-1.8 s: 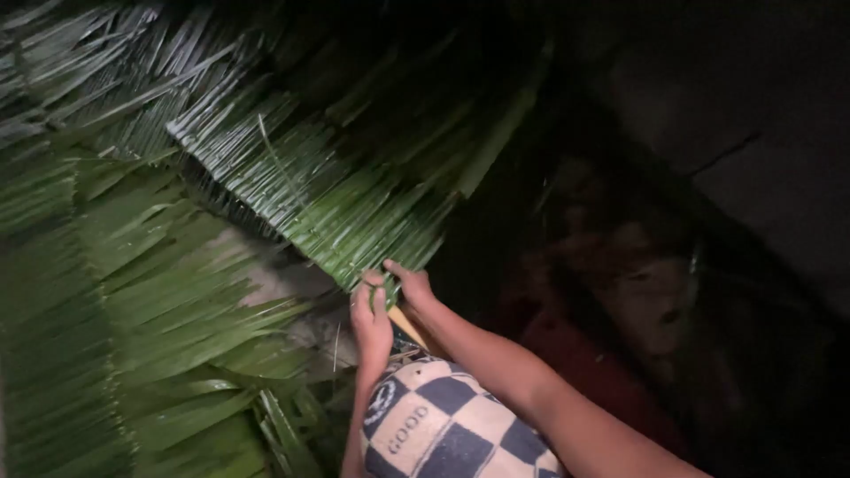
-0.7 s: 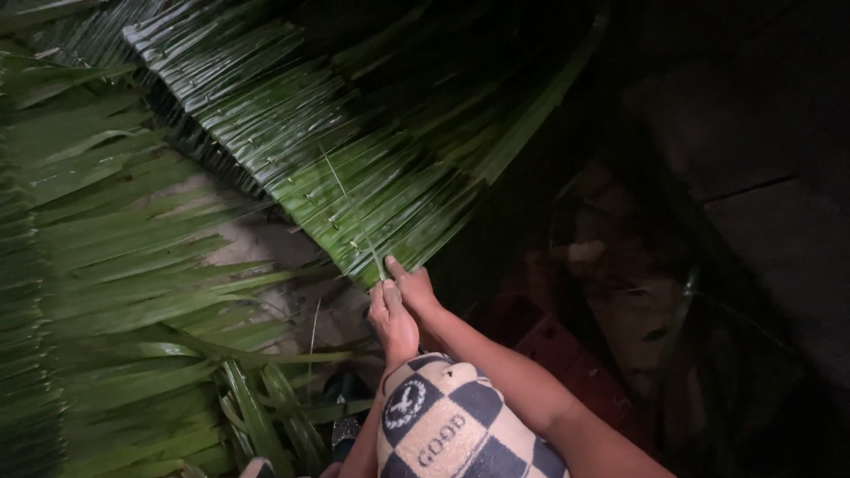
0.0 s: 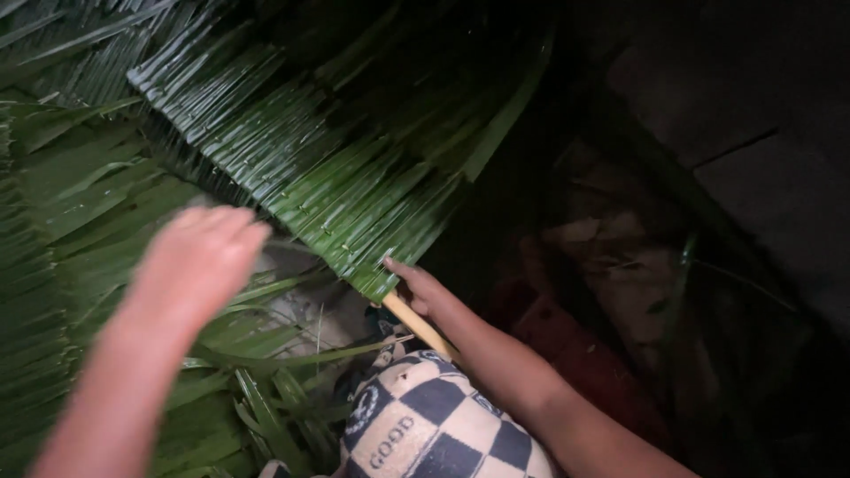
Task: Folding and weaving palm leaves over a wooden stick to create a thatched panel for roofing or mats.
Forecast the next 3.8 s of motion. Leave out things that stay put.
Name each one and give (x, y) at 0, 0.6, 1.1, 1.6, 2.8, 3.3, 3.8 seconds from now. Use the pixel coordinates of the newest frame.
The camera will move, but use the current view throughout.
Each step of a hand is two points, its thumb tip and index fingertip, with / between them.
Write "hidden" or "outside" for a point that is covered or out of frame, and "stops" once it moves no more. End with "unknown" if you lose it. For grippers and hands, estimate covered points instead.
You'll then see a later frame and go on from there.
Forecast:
palm thatch panel on wooden stick: (312, 166) (321, 173) (327, 162) (326, 155) (314, 219) (213, 196) (263, 247)
thin stitching strip: (295, 247) (259, 252) (356, 238) (353, 245) (212, 422) stops
left hand: (240, 247)/(253, 236) (188, 263)/(197, 268) (366, 241)/(359, 242) (371, 239)/(364, 243) unknown
right hand: (389, 263)/(379, 275) (394, 263)/(386, 275) (401, 256)/(405, 258) (390, 253)/(396, 254) (438, 411)/(439, 407) (401, 385)/(405, 388) (397, 379)/(414, 368)

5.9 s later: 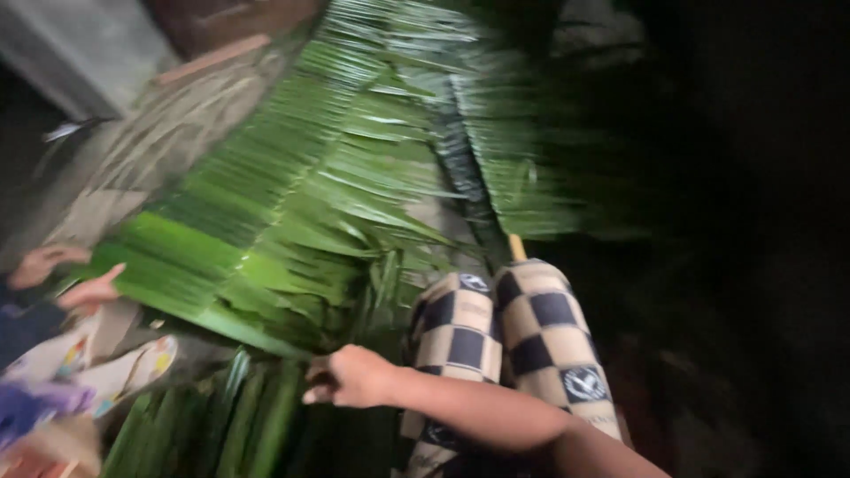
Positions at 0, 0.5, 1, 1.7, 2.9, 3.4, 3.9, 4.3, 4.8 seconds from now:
long green palm leaves: (276, 412) (287, 365) (299, 363) (312, 349) (306, 354) (310, 355) (354, 311) (462, 234) (571, 238)
right hand: (314, 404)/(317, 389) (289, 397)/(289, 385) (304, 332)/(323, 337) (326, 323)/(330, 326) (339, 288)/(347, 294) (335, 280)/(329, 281) (397, 240)/(398, 237) (568, 147)/(552, 150) (655, 215)/(643, 222)

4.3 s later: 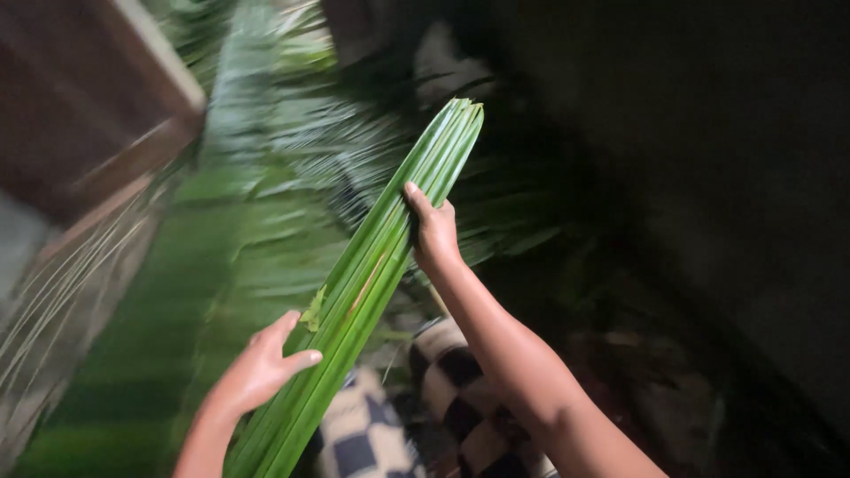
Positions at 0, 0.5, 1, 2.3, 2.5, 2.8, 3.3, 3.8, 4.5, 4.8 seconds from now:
palm thatch panel on wooden stick: (392, 166) (392, 166) (392, 166) (392, 166) (392, 166) (392, 166) (392, 166) (392, 166) (392, 166) (452, 168)
long green palm leaves: (356, 292) (474, 252) (486, 247) (494, 247) (493, 247) (492, 254) (473, 264) (467, 262) (463, 265) (462, 257)
left hand: (312, 361)/(293, 318) (428, 261)/(427, 258) (445, 259)/(449, 255) (441, 269)/(434, 270) (443, 266)/(440, 269) (447, 269)/(444, 271) (447, 272)/(449, 274) (458, 265)/(440, 268) (453, 260)/(441, 253) (468, 258)/(440, 258)
right hand: (413, 192)/(407, 194) (534, 208)/(531, 215) (538, 217)/(531, 225) (535, 215)/(532, 220) (534, 217)/(532, 221) (531, 223)/(529, 229) (508, 240)/(509, 256) (497, 233)/(499, 245) (472, 253)/(481, 258) (476, 254)/(479, 258)

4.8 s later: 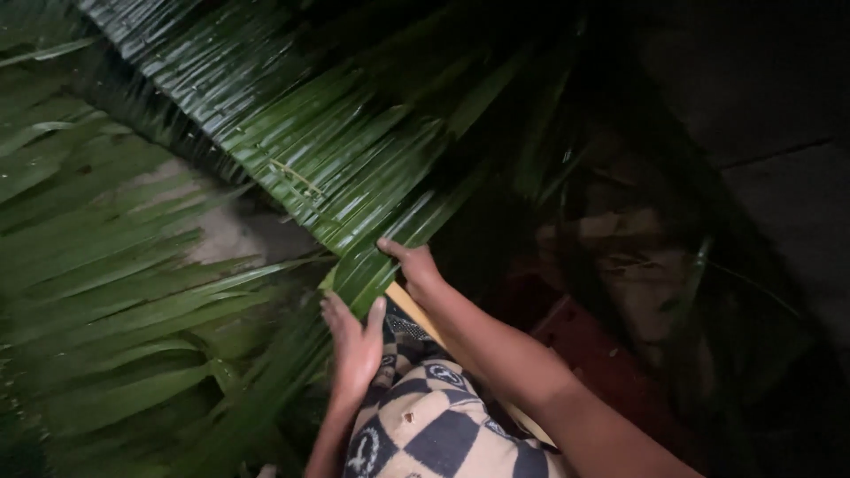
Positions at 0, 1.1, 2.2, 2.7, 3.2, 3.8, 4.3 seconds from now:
palm thatch panel on wooden stick: (279, 119) (324, 126) (281, 120) (281, 134) (280, 142) (290, 132) (320, 129)
long green palm leaves: (365, 270) (429, 234) (414, 234) (399, 232) (394, 228) (399, 217) (432, 229)
left hand: (378, 301)/(331, 295) (384, 277)/(375, 272) (362, 273)/(374, 271) (353, 267)/(361, 264) (312, 264)/(312, 264) (348, 237)/(334, 244) (382, 267)/(374, 261)
right hand: (384, 245)/(389, 238) (485, 212)/(460, 214) (400, 230)/(416, 231) (385, 229)/(407, 218) (387, 218)/(404, 219) (370, 234)/(390, 215) (411, 254)/(412, 246)

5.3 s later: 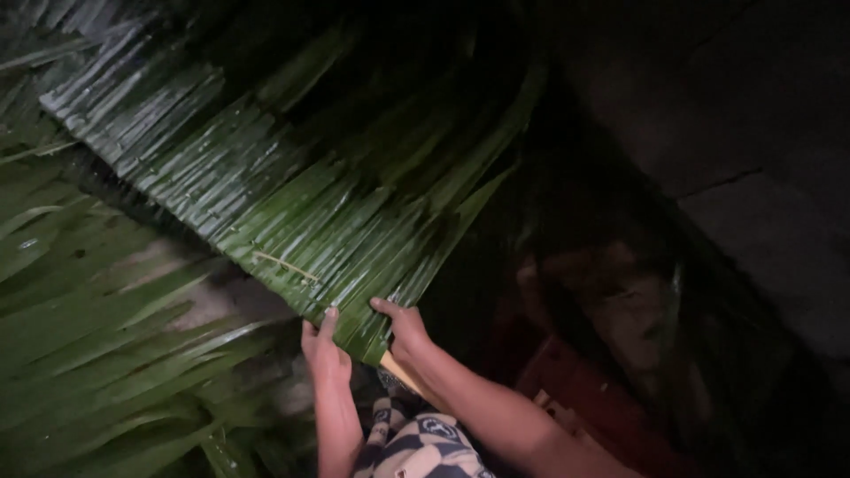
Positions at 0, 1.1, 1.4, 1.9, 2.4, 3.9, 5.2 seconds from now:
thin stitching strip: (287, 266) (287, 266) (302, 291) (286, 330) (301, 336) (349, 297) (345, 312)
left hand: (335, 302)/(319, 301) (299, 310)/(293, 299) (313, 271)/(311, 267) (275, 297)/(276, 293) (336, 324)/(336, 325) (346, 307)/(343, 314) (358, 362)/(351, 326)

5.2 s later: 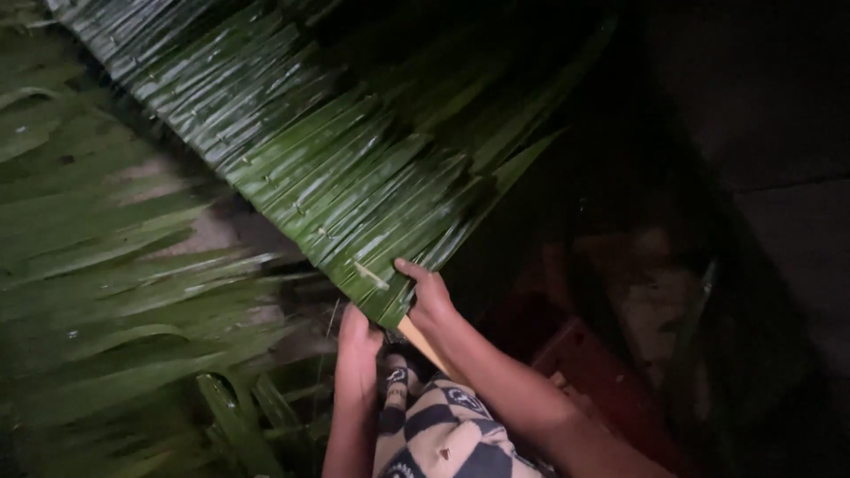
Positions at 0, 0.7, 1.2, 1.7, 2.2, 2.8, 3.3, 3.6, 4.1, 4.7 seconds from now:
palm thatch panel on wooden stick: (292, 146) (289, 147) (293, 147) (295, 146) (296, 145) (292, 147) (304, 148) (312, 151) (306, 158) (301, 148)
thin stitching strip: (369, 275) (368, 274) (370, 274) (372, 274) (371, 272) (369, 274) (378, 273) (428, 338) (498, 400) (397, 290)
left hand: (378, 328)/(374, 290) (391, 332)/(390, 286) (391, 326)/(391, 286) (374, 290)/(382, 284) (385, 325)/(382, 291) (360, 306)/(353, 295) (408, 299)/(410, 297) (418, 368)/(433, 389) outside (395, 297)/(405, 292)

